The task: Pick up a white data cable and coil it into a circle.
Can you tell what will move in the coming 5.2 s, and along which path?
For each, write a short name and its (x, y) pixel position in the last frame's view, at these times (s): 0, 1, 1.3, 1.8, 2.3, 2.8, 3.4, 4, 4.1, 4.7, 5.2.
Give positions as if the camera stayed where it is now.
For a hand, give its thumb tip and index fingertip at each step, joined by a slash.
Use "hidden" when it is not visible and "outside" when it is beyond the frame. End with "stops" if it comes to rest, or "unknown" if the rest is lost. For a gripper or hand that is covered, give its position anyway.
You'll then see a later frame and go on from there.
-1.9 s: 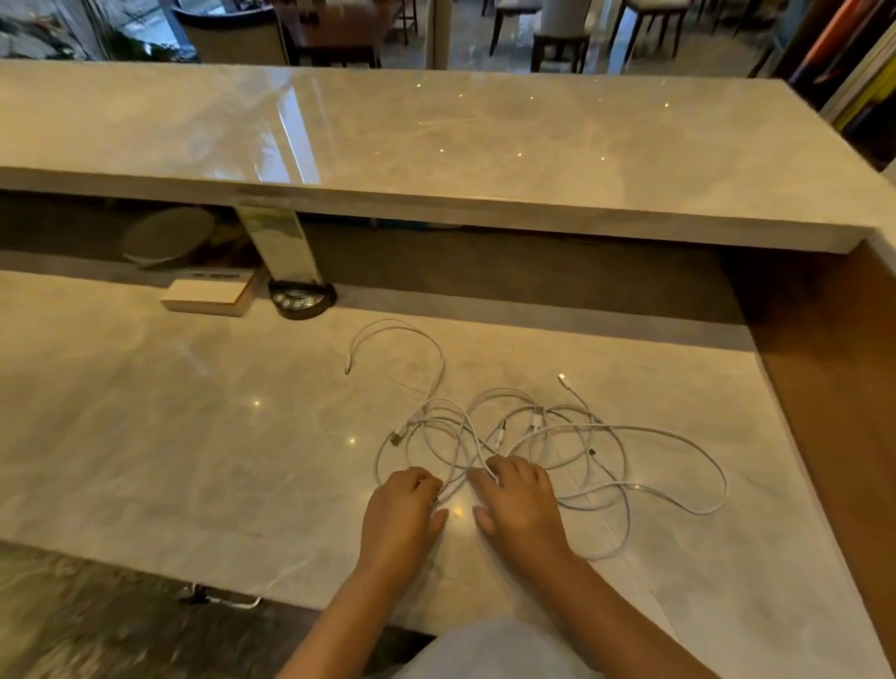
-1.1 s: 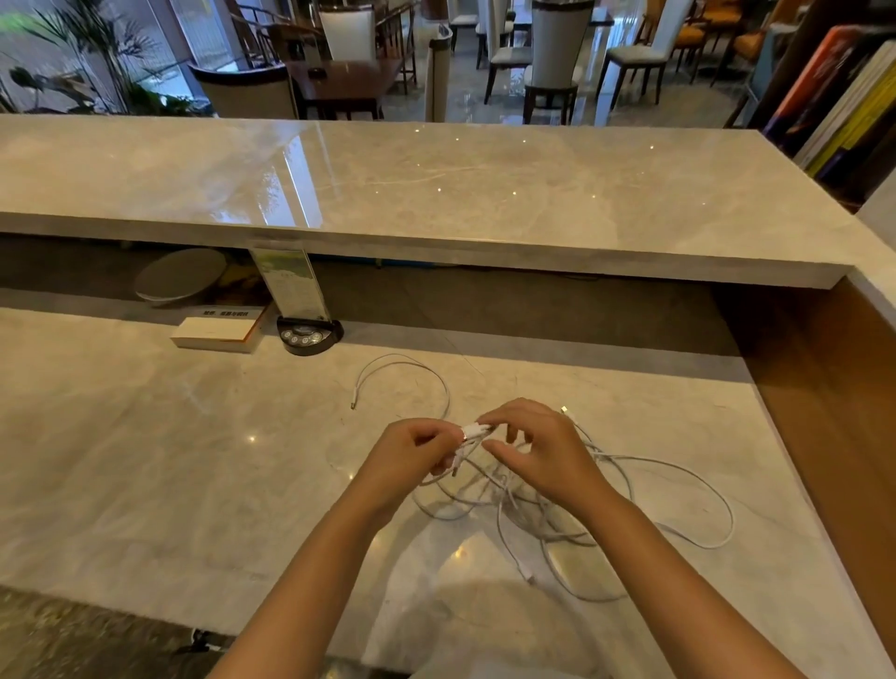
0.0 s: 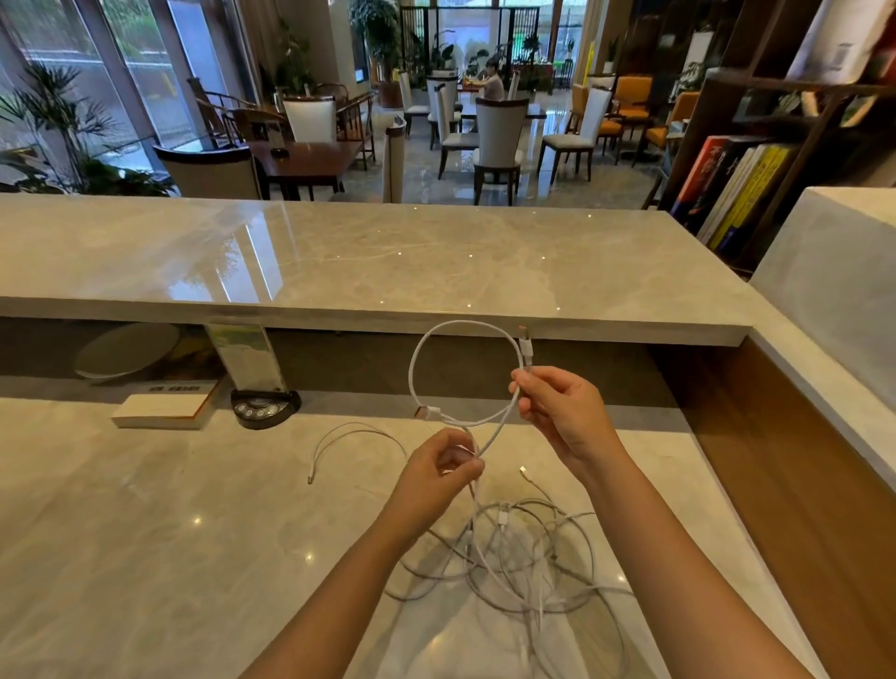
white data cable: (483, 434) (444, 468) (508, 466) (508, 445) (473, 433) (475, 478) (515, 459) (488, 467) (487, 467) (494, 464) (500, 452)
left hand: (479, 459)/(480, 451) (409, 402)/(415, 380) (482, 400)/(523, 386) (501, 449)/(512, 452) (477, 448)/(499, 451) (459, 402)/(481, 392) (510, 436)/(529, 452) (494, 446)/(505, 439) (487, 444)/(497, 442) (483, 416)/(504, 423) (489, 410)/(524, 412)
right hand: (517, 375)/(508, 377) (576, 369)/(565, 369) (548, 371)/(539, 373) (586, 340)/(582, 329) (582, 393)/(574, 394) (549, 468)/(553, 490) (504, 425)/(508, 425) (519, 436)/(505, 419) (515, 429)/(506, 420) (516, 438)/(507, 426) (557, 390)/(551, 388)

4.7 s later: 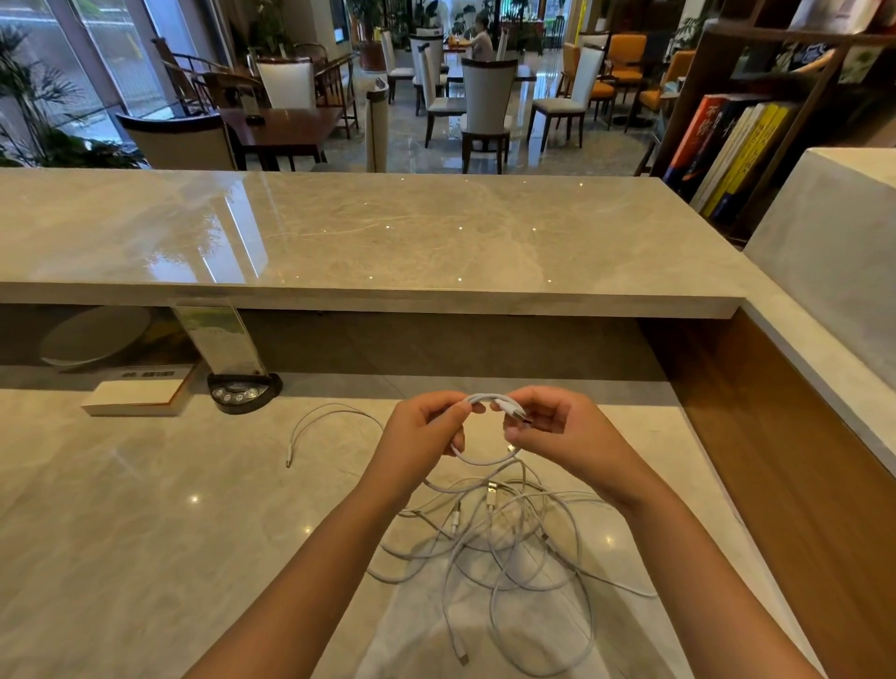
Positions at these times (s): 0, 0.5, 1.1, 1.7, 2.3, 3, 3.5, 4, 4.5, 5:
white data cable: (479, 448) (484, 436) (504, 454) (509, 463) (433, 433) (461, 374) (490, 408) (430, 456) (448, 457) (477, 469)
left hand: (466, 399)/(488, 406) (471, 394)/(508, 395) (482, 406)/(508, 414) (491, 412)/(517, 426) (400, 362)/(413, 359) (378, 397)/(391, 393) (391, 413)/(406, 408) (417, 418)/(434, 416) (413, 414)/(434, 411) (446, 458)/(464, 462)
right hand: (501, 422)/(491, 411) (542, 371)/(537, 369) (517, 397)/(513, 392) (531, 382)/(526, 392) (498, 487)/(497, 519) (606, 349)/(602, 379) (627, 341)/(619, 336) (503, 472)/(491, 455) (506, 491)/(501, 511) (514, 394)/(529, 410)

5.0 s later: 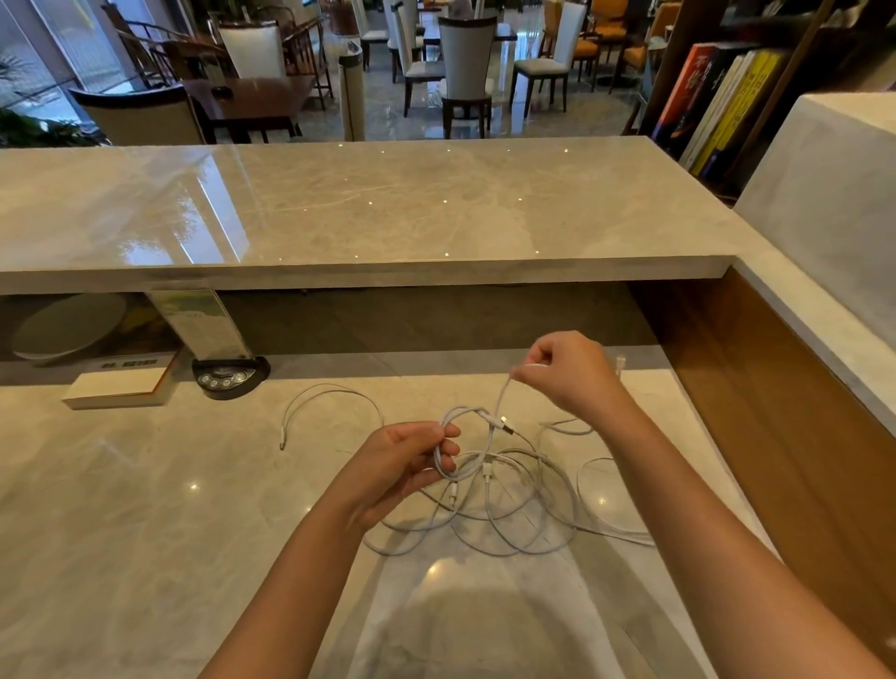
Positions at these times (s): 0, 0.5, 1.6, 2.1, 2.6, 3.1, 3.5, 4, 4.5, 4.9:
white data cable: (473, 441) (443, 426) (470, 430) (428, 428) (466, 446) (458, 412) (439, 423) (460, 430) (467, 434) (461, 438)
left hand: (441, 431)/(460, 435) (431, 415)/(458, 411) (434, 419)/(450, 418) (393, 410)/(405, 404) (434, 434)/(451, 438) (437, 415)/(460, 406) (411, 414)/(423, 409) (426, 427)/(443, 423) (435, 432)/(445, 437) (436, 433)/(441, 437)
right hand: (507, 363)/(523, 379) (433, 449)/(434, 412) (486, 383)/(476, 356) (546, 451)/(540, 468) (491, 364)/(507, 384) (447, 438)/(437, 422) (472, 471)/(465, 458) (523, 438)/(515, 443) (524, 427)/(519, 426) (506, 448)/(488, 448)

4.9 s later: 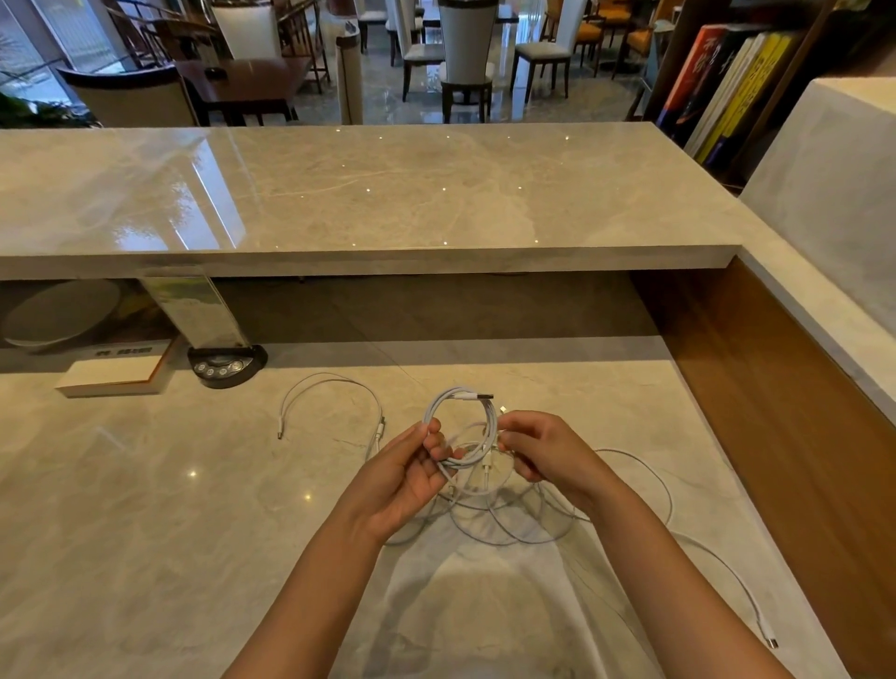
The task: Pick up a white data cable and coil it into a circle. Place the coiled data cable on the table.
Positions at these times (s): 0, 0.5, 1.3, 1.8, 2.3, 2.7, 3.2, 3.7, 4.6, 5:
white data cable: (461, 428) (457, 424) (476, 436) (469, 437) (478, 424) (483, 442) (480, 453) (467, 453) (278, 586) (281, 584)
left hand: (436, 423)/(441, 427) (434, 420)/(440, 422) (449, 416)/(459, 432) (450, 411)/(468, 421) (445, 403)/(478, 405) (448, 416)/(477, 407) (452, 426)/(475, 435) (438, 446)/(446, 412) (268, 612)/(281, 611) (260, 654)/(284, 597)
right hand: (506, 439)/(489, 439) (465, 431)/(463, 427) (521, 411)/(497, 407) (464, 420)/(454, 381) (478, 388)/(481, 406) (481, 403)/(496, 420) (497, 440)/(506, 441) (487, 442)/(492, 447) (304, 571)/(319, 571) (322, 592)/(308, 567)

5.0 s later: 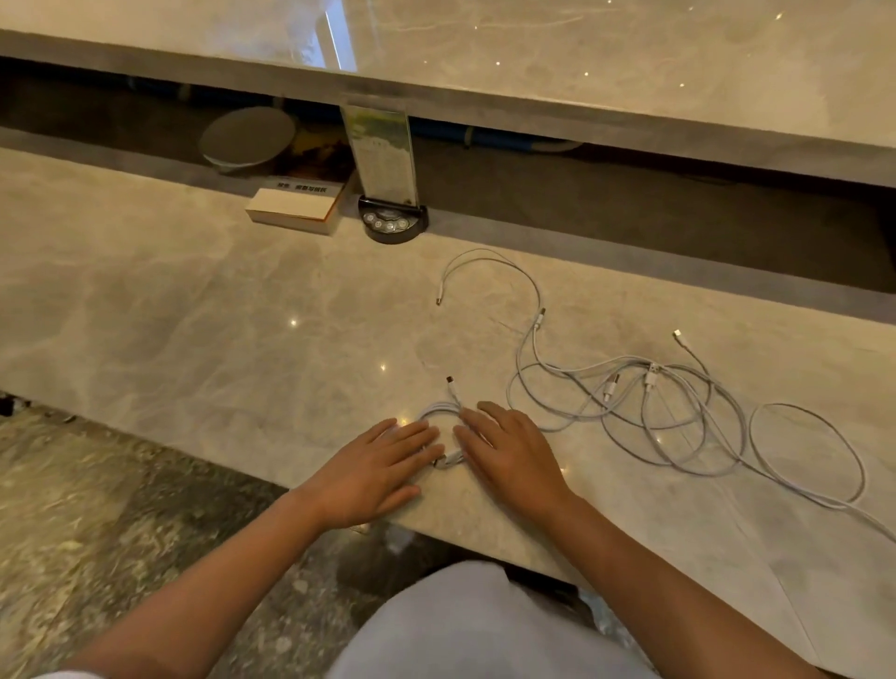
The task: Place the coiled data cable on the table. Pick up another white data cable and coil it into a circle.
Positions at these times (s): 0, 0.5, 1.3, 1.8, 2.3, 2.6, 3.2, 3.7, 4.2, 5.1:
white data cable: (442, 431) (476, 425) stops
white data cable: (560, 372) (560, 372) (692, 374) (681, 338) (698, 365) (711, 358) (819, 362) (820, 351) (751, 347) (762, 278)
left hand: (419, 479)/(437, 442) (545, 421)/(549, 412) (699, 292)/(713, 289) (662, 192)/(684, 192) (647, 238)/(671, 238) (657, 254)/(679, 253) (691, 270)/(665, 228) (794, 318)/(811, 321) (771, 286)/(823, 316) (725, 295)/(765, 290)
right hand: (471, 449)/(462, 424) (608, 433)/(600, 405) (704, 374)/(702, 357) (677, 449)/(653, 423) (708, 415)/(702, 413) (722, 390)/(706, 392) (871, 282)/(860, 284) (831, 260)/(820, 258) (834, 283)/(824, 261) outside

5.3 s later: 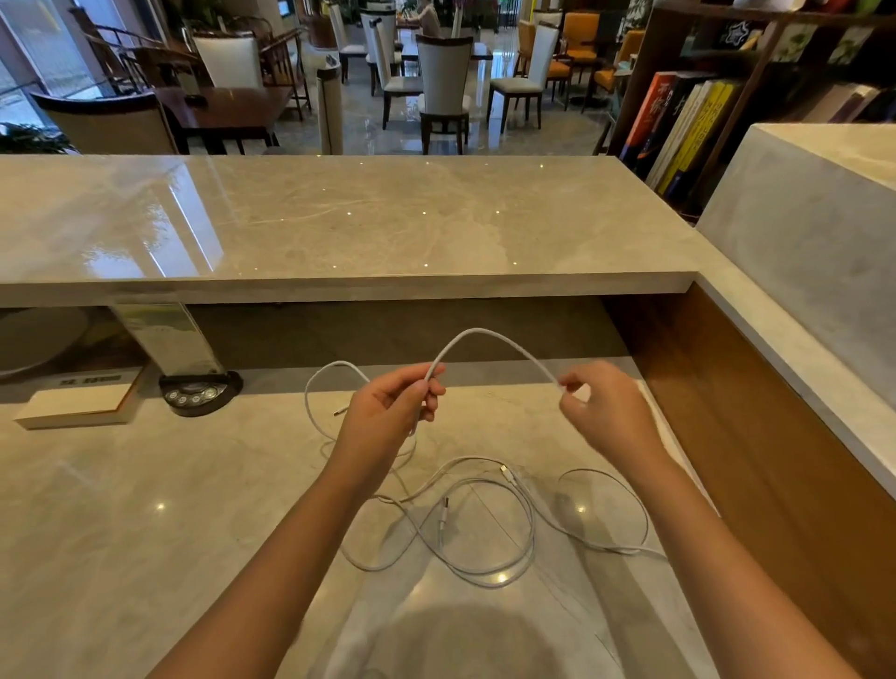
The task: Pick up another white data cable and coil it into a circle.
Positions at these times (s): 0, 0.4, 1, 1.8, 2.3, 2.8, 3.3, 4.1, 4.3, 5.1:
white data cable: (431, 371) (470, 432) (473, 433) (470, 453) (475, 439) (478, 438) (434, 350) (382, 416) (379, 445) (390, 445)
left hand: (424, 384)/(447, 370) (476, 423)/(489, 419) (468, 412)/(482, 437) (458, 418)/(476, 416) (461, 409)/(485, 409) (460, 404)/(480, 408) (407, 335)/(419, 329) (302, 392)/(312, 390) (340, 417)/(351, 412) (349, 415)/(373, 404)
right hand: (558, 396)/(551, 382) (491, 434)/(479, 432) (487, 439)/(485, 386) (501, 425)/(490, 425) (501, 410)/(504, 402) (516, 397)/(516, 393) (383, 506)/(375, 441) (558, 397)/(549, 356) (535, 484)/(535, 467) (455, 476)/(443, 487)

